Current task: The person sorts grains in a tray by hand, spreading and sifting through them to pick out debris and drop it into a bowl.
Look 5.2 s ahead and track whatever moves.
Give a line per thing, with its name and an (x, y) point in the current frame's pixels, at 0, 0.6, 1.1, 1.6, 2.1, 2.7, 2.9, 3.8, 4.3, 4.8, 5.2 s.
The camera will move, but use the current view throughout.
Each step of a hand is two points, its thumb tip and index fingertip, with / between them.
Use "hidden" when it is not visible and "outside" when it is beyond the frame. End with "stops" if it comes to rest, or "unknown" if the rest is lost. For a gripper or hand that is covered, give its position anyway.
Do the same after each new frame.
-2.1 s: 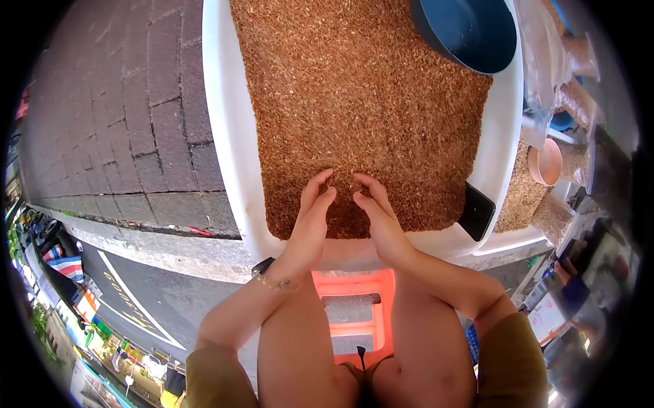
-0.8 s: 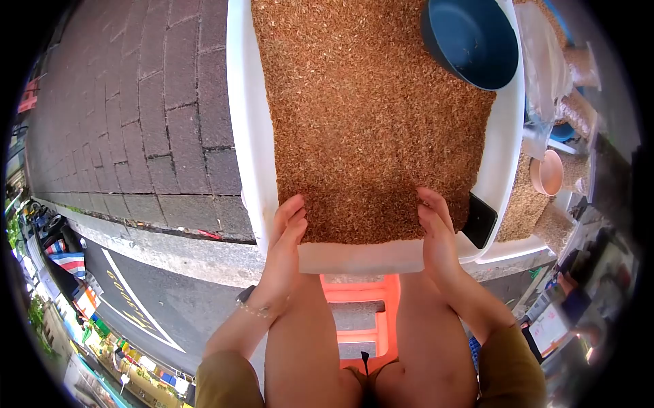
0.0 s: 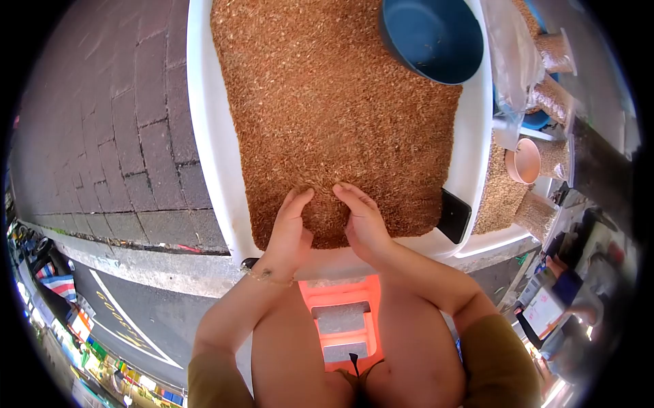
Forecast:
reddish-brown rice grains: (325, 209) (323, 113) (323, 113) (323, 113) (323, 113) (315, 166) (316, 176) (300, 171) (291, 97) stops
left hand: (310, 190)/(313, 181) (318, 181)/(325, 180) (318, 175)/(323, 186) (319, 173)/(322, 185) (317, 176)/(321, 187) (313, 174)/(308, 150) (310, 171)/(306, 148) (271, 159)/(286, 146) (263, 164)/(269, 152) (310, 173)/(302, 161) (311, 172)/(302, 161)
right hand: (340, 189)/(335, 184) (333, 169)/(327, 161) (351, 74)/(356, 68) (355, 78)/(356, 73) (437, 82)/(442, 74) (337, 169)/(327, 151) (330, 173)/(321, 156) (332, 157)/(308, 141) (362, 100)/(359, 85) (270, 42)/(271, 29) (264, 39)/(261, 31)

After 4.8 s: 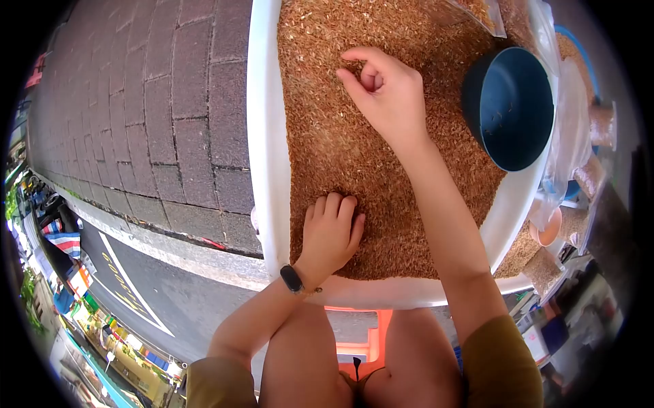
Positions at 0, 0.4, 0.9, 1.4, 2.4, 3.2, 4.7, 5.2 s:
reddish-brown rice grains: (363, 153) (363, 153) (363, 153) (408, 177) (421, 184) (390, 183) (416, 193) (395, 172)
right hand: (347, 76)/(351, 62) (340, 70)/(339, 61) (433, 149)/(432, 143) (306, 198)/(298, 166) (335, 139)/(381, 96) (421, 183)/(445, 150) (322, 163)/(365, 102) (288, 174)/(298, 124)

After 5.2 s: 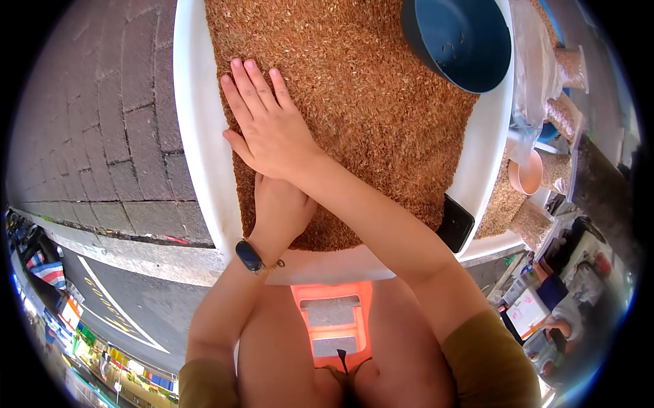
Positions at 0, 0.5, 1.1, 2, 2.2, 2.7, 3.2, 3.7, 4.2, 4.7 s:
reddish-brown rice grains: (342, 117) (344, 112) (322, 118) (336, 128) (336, 128) (332, 187) (328, 195) (326, 163) (305, 187) (317, 192)
left hand: (315, 179)/(310, 162) (312, 178)/(306, 160) (313, 172)/(304, 163) (297, 198)/(287, 169) (298, 213)/(282, 175) (325, 196)/(316, 165) (297, 163)/(312, 159) (283, 143)/(303, 129) (293, 156)/(311, 158) (310, 159)/(328, 169)
right hand: (224, 134)/(229, 79) (227, 135)/(223, 82) (335, 56)/(374, 14) (399, 187)/(406, 165) (405, 191)/(424, 165) (338, 202)/(346, 173) (362, 173)/(344, 167) (363, 144)/(343, 130) (366, 176)/(361, 162) (416, 112)/(421, 103)

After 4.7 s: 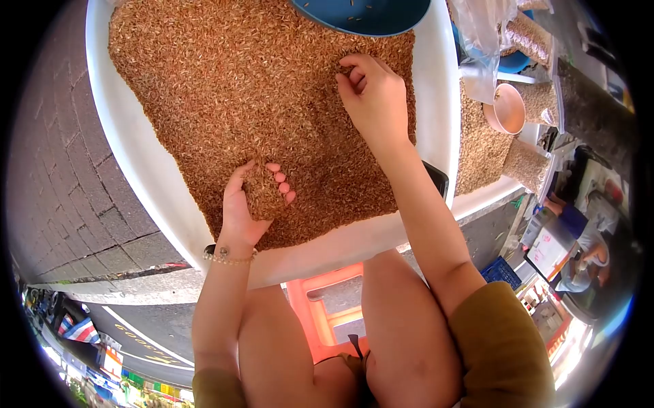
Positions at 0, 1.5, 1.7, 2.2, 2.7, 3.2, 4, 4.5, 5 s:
reddish-brown rice grains: (263, 192) (251, 202) (255, 205) (263, 192) (261, 200) (284, 194) (200, 169) (260, 109) (260, 109)
left hand: (250, 161)/(270, 165) (241, 163)/(263, 157) (241, 165)/(260, 158) (249, 160)/(270, 166) (245, 188)/(260, 168) (264, 189)/(283, 166) (174, 169)/(194, 141) (220, 185)/(242, 165) (250, 185)/(262, 172)
right hand: (343, 78)/(347, 67) (275, 190)/(274, 182) (277, 184)/(279, 176) (347, 30)/(362, 24) (298, 135)/(263, 135) (303, 133)/(271, 132) (334, 105)/(315, 91) (353, 139)/(326, 132) (347, 141)/(330, 134)

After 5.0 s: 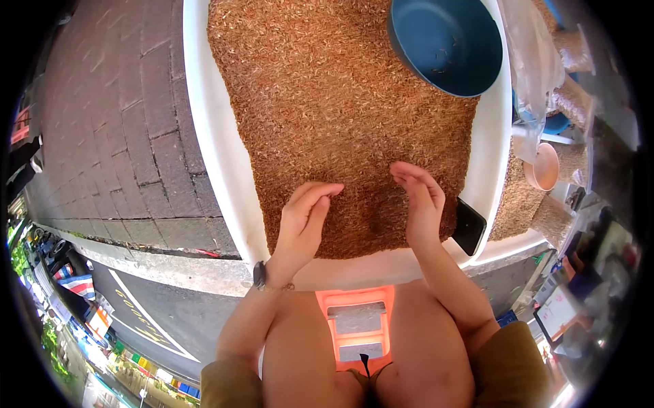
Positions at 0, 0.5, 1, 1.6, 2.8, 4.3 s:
reddish-brown rice grains: (342, 128) (342, 128) (347, 221) (339, 126) (351, 197) (306, 139)
left hand: (324, 196)/(336, 187) (333, 204)/(340, 205) (324, 201)/(333, 196) (259, 192)/(269, 172) (314, 180)/(331, 170) (333, 184)/(331, 176)
right hand: (412, 175)/(399, 167) (364, 198)/(351, 206) (372, 191)/(353, 192) (409, 157)/(398, 146) (381, 185)/(371, 171) (303, 65)/(296, 50)

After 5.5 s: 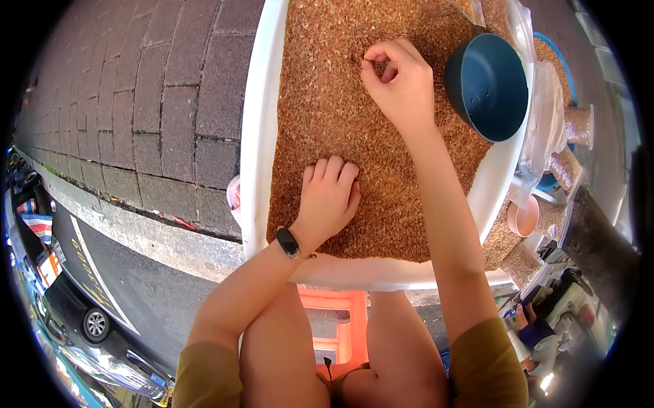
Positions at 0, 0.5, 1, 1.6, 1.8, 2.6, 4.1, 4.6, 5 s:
reddish-brown rice grains: (353, 133) (353, 133) (353, 133) (353, 133) (353, 133) (348, 212) (354, 213) (357, 194) (383, 76)
left hand: (352, 184)/(354, 175) (353, 185)/(354, 176) (353, 185)/(354, 176) (353, 183)/(357, 168) (354, 177)/(360, 152) (324, 187)/(339, 178) (339, 200)/(339, 185) (318, 175)/(338, 169) (316, 101)/(341, 91)
right hand: (366, 65)/(370, 60) (385, 85)/(386, 77) (392, 131)/(397, 125) (507, 182)/(496, 156) (413, 179)/(408, 154) (377, 190)/(359, 182) (373, 196)/(363, 186) (394, 177)/(377, 169) (451, 116)/(423, 99)

